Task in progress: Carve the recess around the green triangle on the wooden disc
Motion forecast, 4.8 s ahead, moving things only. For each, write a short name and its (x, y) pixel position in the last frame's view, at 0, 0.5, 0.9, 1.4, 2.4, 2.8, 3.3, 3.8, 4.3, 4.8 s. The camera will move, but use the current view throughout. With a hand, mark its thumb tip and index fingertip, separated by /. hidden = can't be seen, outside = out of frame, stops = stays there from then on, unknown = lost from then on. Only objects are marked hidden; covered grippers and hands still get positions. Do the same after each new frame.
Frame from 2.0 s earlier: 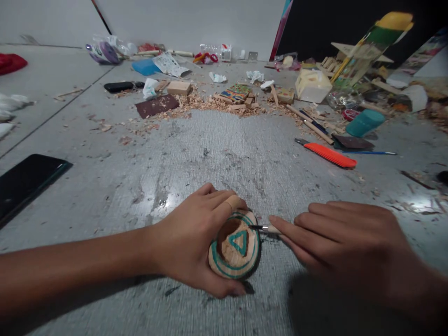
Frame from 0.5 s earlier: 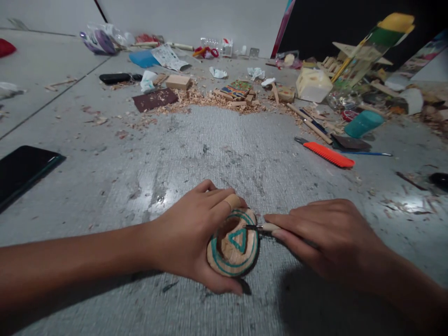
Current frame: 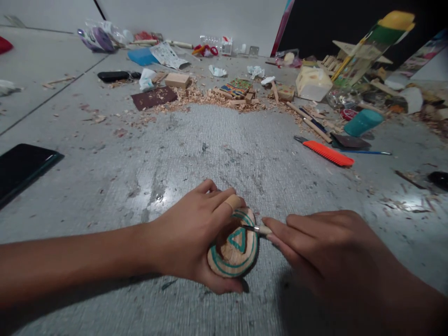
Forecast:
wooden disc with green triangle: (233, 244) (235, 244) (234, 240) (241, 243) (240, 239) (241, 248) (238, 248) (233, 244) (237, 245) (233, 262)
small wood-handled carving chisel: (263, 231) (266, 226) (268, 223) (268, 223) (263, 224) (258, 236) (253, 239) (244, 235) (259, 229) (246, 239)
left hand: (250, 300)/(245, 222) (260, 297)/(236, 224) (258, 293)/(237, 219) (244, 287)/(250, 211) (258, 303)/(253, 200) (248, 299)/(261, 207) (252, 303)/(243, 225) (251, 290)/(236, 225) (250, 306)/(242, 225) (235, 325)/(240, 242)

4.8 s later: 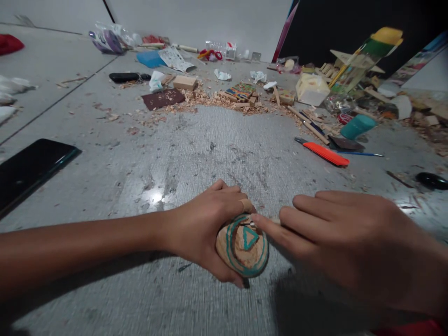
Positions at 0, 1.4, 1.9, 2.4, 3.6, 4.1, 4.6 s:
small wood-handled carving chisel: (258, 224) (235, 225) (240, 224) (253, 221) (237, 218) (245, 225) hidden
left hand: (248, 297)/(249, 230) (241, 281)/(248, 231) (240, 302)/(254, 226) unknown
right hand: (293, 229)/(269, 227) (261, 240)/(284, 256) (252, 236)/(267, 246) (292, 221)/(280, 230) (252, 175)/(262, 213) (283, 176)/(303, 219) (270, 230)/(287, 265)

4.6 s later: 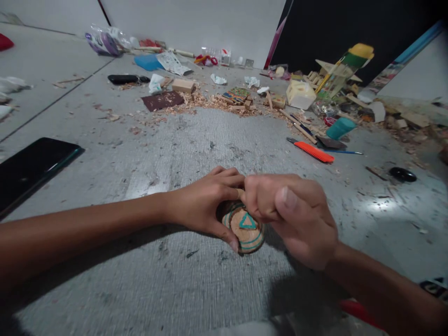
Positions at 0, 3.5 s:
left hand: (241, 256)/(252, 211) (322, 166)/(333, 185)
right hand: (274, 196)/(286, 229) (251, 149)/(263, 179)

